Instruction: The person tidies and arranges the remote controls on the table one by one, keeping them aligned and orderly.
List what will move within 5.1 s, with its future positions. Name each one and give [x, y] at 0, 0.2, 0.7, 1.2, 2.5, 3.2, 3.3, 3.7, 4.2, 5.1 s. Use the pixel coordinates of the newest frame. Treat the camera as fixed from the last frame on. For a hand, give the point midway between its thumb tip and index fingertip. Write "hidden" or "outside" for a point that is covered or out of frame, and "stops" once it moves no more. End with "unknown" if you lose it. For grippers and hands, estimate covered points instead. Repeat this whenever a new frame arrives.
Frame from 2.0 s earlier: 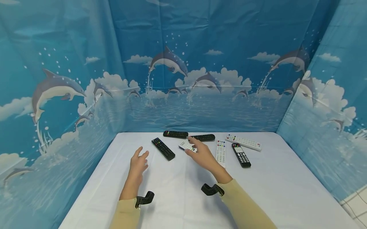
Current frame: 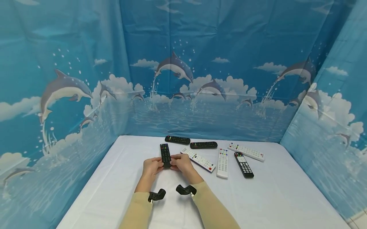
long black rectangular remote: [165, 155] [164, 155] [164, 149] [163, 146] [140, 169] [135, 176] [136, 176] [136, 176] [137, 177] [142, 167]
left hand: [168, 160] [167, 160] [167, 156] [164, 153] [136, 178] [131, 185] [131, 185] [132, 182] [132, 182] [133, 172]
right hand: [176, 159] [176, 159] [175, 154] [173, 152] [148, 171] [144, 179] [144, 179] [144, 177] [145, 178] [150, 170]

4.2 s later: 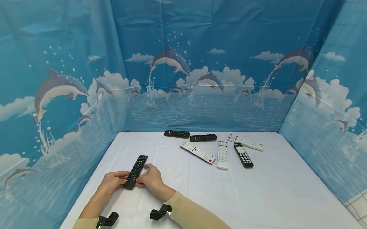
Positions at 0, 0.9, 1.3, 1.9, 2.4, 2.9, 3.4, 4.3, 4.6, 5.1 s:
long black rectangular remote: [135, 172] [139, 161] stops
left hand: [133, 177] [134, 168] [150, 148] [169, 130] [172, 132] [174, 135] [179, 137] [175, 138] stops
right hand: [146, 173] [151, 165] [162, 147] [181, 125] [191, 124] [193, 127] [189, 134] [182, 137] stops

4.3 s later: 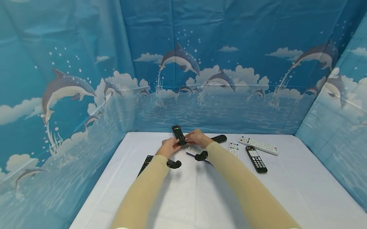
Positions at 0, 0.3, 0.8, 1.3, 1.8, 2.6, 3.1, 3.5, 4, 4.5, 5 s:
long black rectangular remote: [145, 165] [145, 165] [145, 165] [145, 165] [145, 165] [145, 165] [145, 165] [145, 165] [141, 178] stops
black rounded remote: [179, 135] [178, 134] [178, 136] [175, 144] [169, 152] [162, 166] [158, 175] [157, 177] [157, 179] [156, 180] [154, 181]
left hand: [184, 140] [184, 138] [183, 141] [178, 147] [172, 154] [164, 164] [161, 170] stops
right hand: [191, 139] [190, 137] [189, 138] [185, 144] [180, 152] [173, 167] [170, 175] stops

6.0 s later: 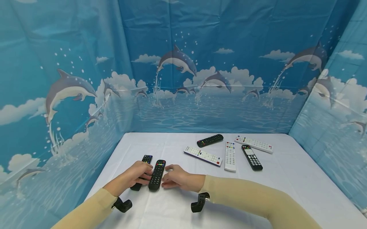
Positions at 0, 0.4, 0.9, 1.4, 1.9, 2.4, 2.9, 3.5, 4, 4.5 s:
left hand: [156, 169] [159, 163] [180, 150] [196, 145] [203, 148] [201, 151] [201, 156] [204, 157] [206, 159] [206, 160]
right hand: [170, 174] [177, 168] [189, 162] [201, 162] [207, 163] [209, 162] [209, 164] [212, 164] stops

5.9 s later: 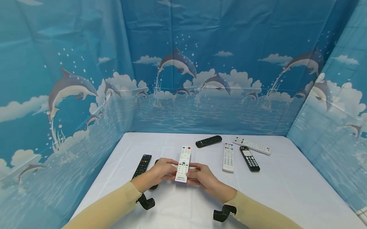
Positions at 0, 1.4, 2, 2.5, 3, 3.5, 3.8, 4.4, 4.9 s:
white remote with dark sides: [183, 163] [171, 173] [171, 174] [171, 173] [171, 173] [174, 160] stops
left hand: [184, 167] [173, 174] [172, 175] [172, 174] [171, 172] [176, 165] [186, 156] [200, 137] [200, 132]
right hand: [193, 170] [183, 179] [183, 179] [183, 178] [184, 177] [190, 168] [194, 157] [209, 130] [216, 121]

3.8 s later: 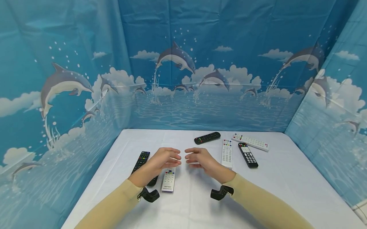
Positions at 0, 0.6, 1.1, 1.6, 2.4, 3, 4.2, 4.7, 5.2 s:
black rounded remote: [207, 138] [207, 138] [207, 138] [207, 137] [206, 138] [203, 140] [201, 142] [197, 143] [194, 146]
left hand: [184, 154] [198, 134] [199, 129] [198, 131] [195, 137] [197, 140] [203, 144] [201, 145] [196, 146]
right hand: [192, 154] [207, 127] [215, 118] [215, 127] [217, 135] [214, 139] [209, 141] [206, 141] [203, 146]

